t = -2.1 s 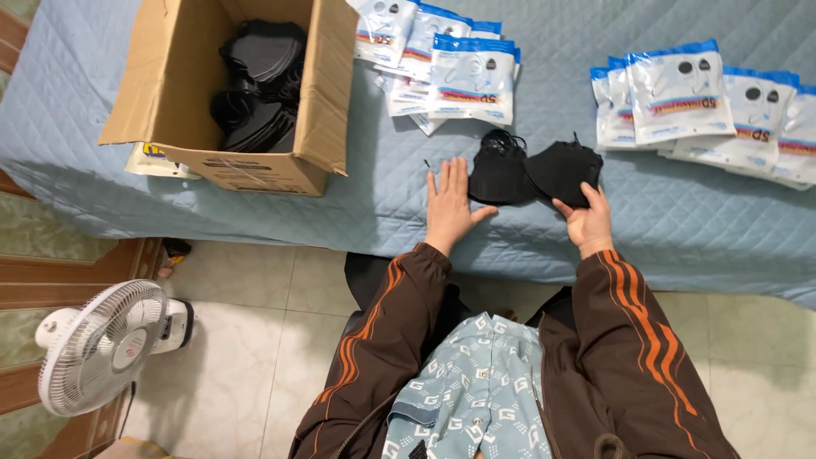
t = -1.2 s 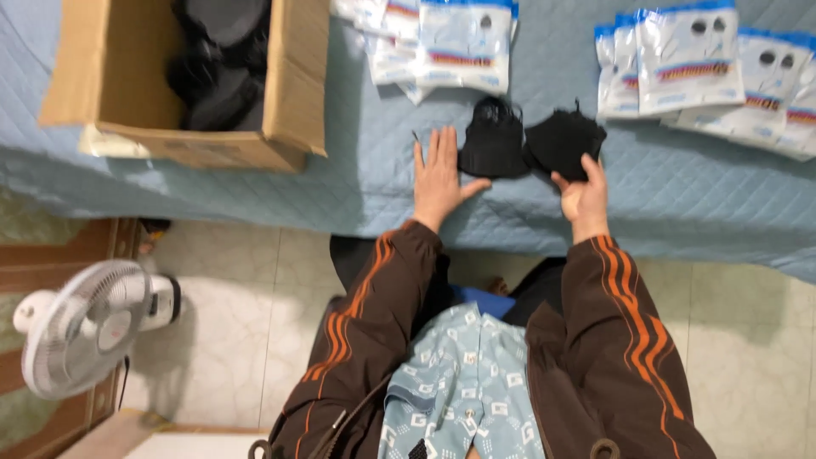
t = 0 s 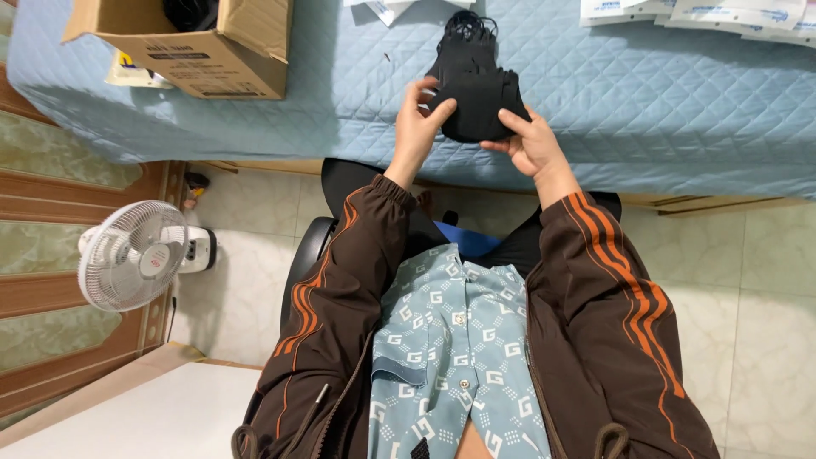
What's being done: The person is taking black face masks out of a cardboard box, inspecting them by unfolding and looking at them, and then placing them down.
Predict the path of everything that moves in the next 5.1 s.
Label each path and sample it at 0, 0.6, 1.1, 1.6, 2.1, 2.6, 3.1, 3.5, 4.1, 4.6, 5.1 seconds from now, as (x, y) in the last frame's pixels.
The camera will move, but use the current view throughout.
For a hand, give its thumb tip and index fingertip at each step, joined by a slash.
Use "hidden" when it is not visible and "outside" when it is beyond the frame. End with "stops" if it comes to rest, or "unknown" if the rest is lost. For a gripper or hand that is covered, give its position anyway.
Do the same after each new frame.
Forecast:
stack of black face masks: (485, 105) (524, 98) (545, 88) (537, 83) (536, 84) (533, 83) stops
black face mask: (469, 103) (464, 3) (467, 65) (460, 64) stops
left hand: (452, 101)/(438, 84) (430, 24)/(431, 14) (441, 77)/(428, 61) (448, 132)/(427, 84) (442, 127)/(421, 77) (438, 121)/(421, 75) (434, 120)/(421, 75) (425, 119)/(421, 74) (406, 124)/(416, 83) (501, 194)/(521, 182) (505, 185)/(525, 180)
right hand: (498, 111)/(494, 101) (549, 100)/(547, 96) (570, 91)/(567, 88) (557, 87)/(557, 82) (558, 86)/(559, 84) (554, 87)/(553, 84) (550, 84)/(549, 85) (548, 83)/(548, 85) (541, 89)/(538, 89) stops

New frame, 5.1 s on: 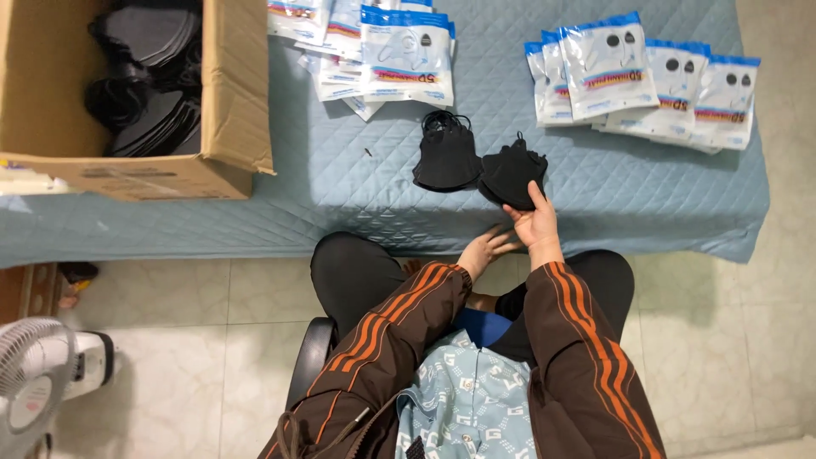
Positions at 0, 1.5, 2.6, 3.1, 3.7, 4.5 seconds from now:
stack of black face masks: (513, 176) (494, 126) (512, 165) (525, 145) (538, 134) (506, 157)
black face mask: hidden hidden (506, 166) (507, 144) (476, 154) hidden
left hand: (492, 260)/(508, 253) (456, 166)/(435, 120) (478, 164)/(467, 156) (469, 147)/(464, 135) (448, 159)/(441, 149) (485, 160)/(476, 149)
right hand: (529, 178)/(524, 180) (513, 128)/(499, 126) (527, 166)/(525, 164) (539, 148)/(531, 144) (562, 142)/(552, 137) (523, 162)/(522, 151)

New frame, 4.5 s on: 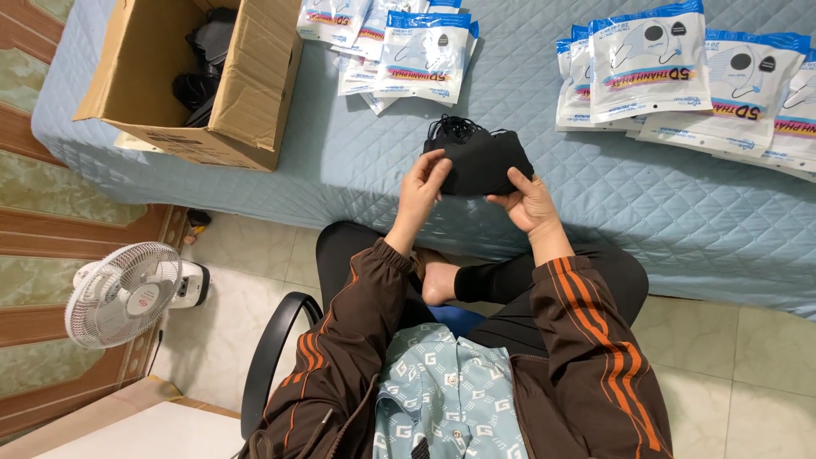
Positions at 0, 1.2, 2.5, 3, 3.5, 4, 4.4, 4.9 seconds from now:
stack of black face masks: (492, 163) (510, 151) (509, 151) (505, 151) (491, 158) (487, 163) (492, 162) (514, 147)
black face mask: (477, 163) (448, 122) (456, 161) (453, 166) hidden hidden hidden hidden
black face mask: hidden hidden hidden hidden (486, 158) (477, 161) (472, 161) (438, 143)
left hand: (446, 162)/(445, 151) (418, 137)/(419, 135) (428, 164)/(431, 151) (443, 175)/(417, 145) (451, 172)/(447, 153) (449, 169)/(438, 158) (444, 170)/(442, 171) (409, 158)/(409, 151)
right hand: (511, 170)/(510, 159) (533, 153)/(515, 148) (531, 154)/(520, 142) (525, 154)/(517, 143) (510, 168)/(504, 158) (509, 167)/(493, 159) (507, 168)/(497, 159) (530, 156)/(524, 147)

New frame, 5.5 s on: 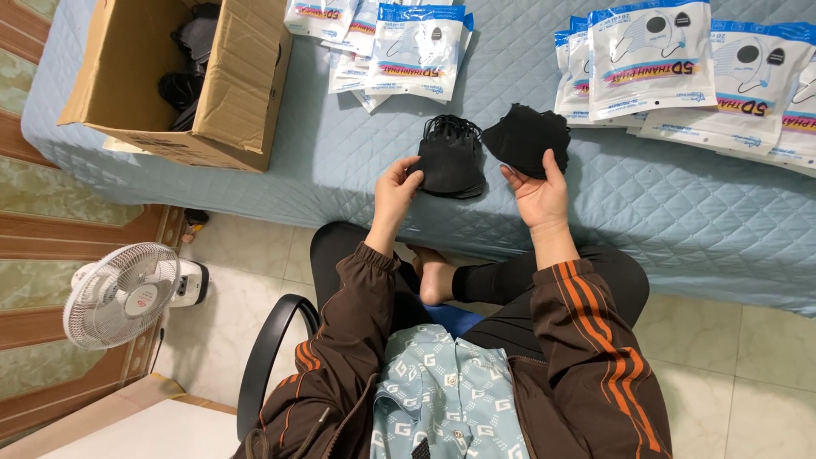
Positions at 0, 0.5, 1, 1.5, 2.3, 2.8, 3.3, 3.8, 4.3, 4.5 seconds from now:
stack of black face masks: (525, 140) (503, 149) (481, 163) (487, 160) (516, 141) (523, 137) (507, 145) (488, 152) (494, 151) (505, 143)
black face mask: hidden hidden (469, 164) (456, 159) (412, 148) (448, 164) (449, 165) (447, 172) stops
left hand: (419, 173)/(418, 158) (422, 174)/(408, 158) (441, 177)/(438, 163) (424, 169)/(420, 160) (390, 165)/(385, 148) (423, 175)/(418, 155) (423, 171)/(425, 155) (451, 204)/(412, 137) (451, 198)/(416, 141) (436, 194)/(413, 143)
right hand: (550, 149)/(531, 146) (552, 148)/(515, 146) (506, 169)/(493, 160) (520, 157)/(494, 151) (554, 149)/(533, 140) (556, 150)/(542, 142) (538, 151)/(522, 142) (520, 156)/(505, 145) (522, 158)/(514, 141) (532, 152)/(526, 136)

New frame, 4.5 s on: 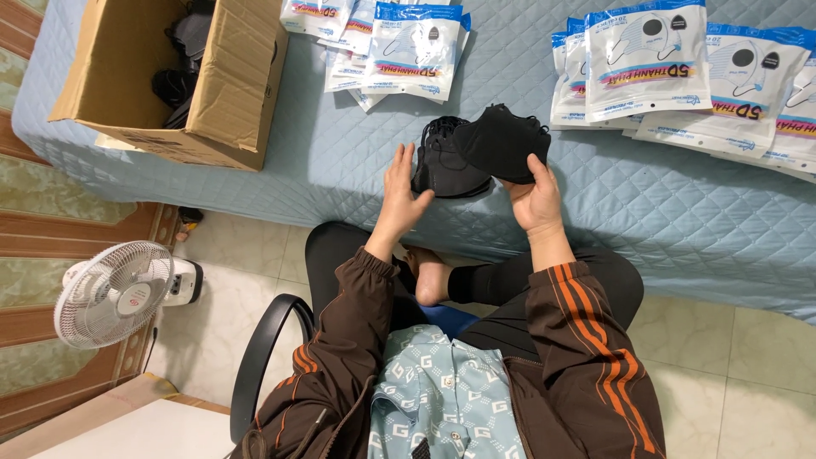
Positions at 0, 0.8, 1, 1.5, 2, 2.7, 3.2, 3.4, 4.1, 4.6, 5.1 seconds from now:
stack of black face masks: (504, 144) (479, 168) (480, 168) (501, 147) (521, 136) (494, 154) (474, 170) (475, 171) (512, 144) (520, 140) (505, 149)
black face mask: hidden (461, 167) (459, 167) (415, 141) (439, 147) (443, 168) (445, 169) (446, 170) (449, 172) hidden hidden
black face mask: hidden hidden hidden hidden hidden hidden (467, 170) (460, 172) (406, 142) (438, 158) (446, 167)
left hand: (434, 194)/(412, 143) (429, 171)/(423, 163) (427, 170)/(423, 166) (383, 162)/(383, 155) (404, 165)/(403, 155) (419, 179)/(413, 167) (421, 172)/(425, 162) (427, 175)/(429, 168) (382, 162)/(381, 152) (414, 173)/(410, 157) (418, 177)/(418, 162)
right hand: (530, 153)/(524, 137) (501, 172)/(492, 162) (505, 172)/(497, 163) (530, 154)/(525, 148) (550, 149)/(540, 143) (522, 160)/(516, 153) (501, 173)/(497, 164) (497, 174)/(493, 168) (543, 150)/(531, 147) (548, 152)/(536, 147) (531, 158)/(522, 150)

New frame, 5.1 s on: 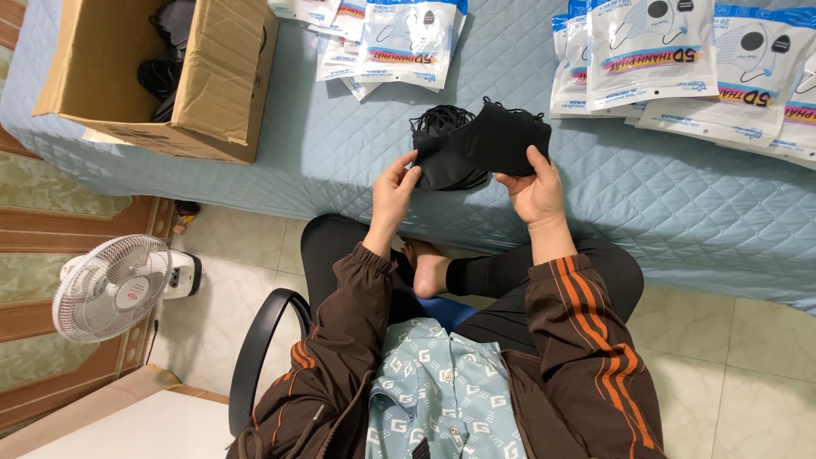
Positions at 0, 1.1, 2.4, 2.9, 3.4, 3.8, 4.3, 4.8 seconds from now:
stack of black face masks: (504, 139) (474, 165) (516, 134) (519, 130) (498, 142) (482, 156) (473, 163) (489, 155)
black face mask: hidden (456, 165) (404, 130) (438, 147) (440, 157) (430, 156) hidden hidden
black face mask: hidden hidden hidden hidden hidden (476, 156) (465, 162) (442, 149)
left hand: (414, 169)/(415, 153) (422, 169)/(424, 162) (387, 158)/(376, 139) (413, 165)/(405, 142) (423, 172)/(408, 153) (410, 161)/(416, 151) (433, 172)/(426, 156) (404, 162)/(405, 153)
right hand: (531, 148)/(522, 140) (497, 164)/(491, 160) (553, 139)/(530, 134) (555, 138)/(534, 132) (529, 146)/(520, 138) (510, 155)/(506, 149) (497, 169)/(495, 163) (509, 154)/(503, 151)

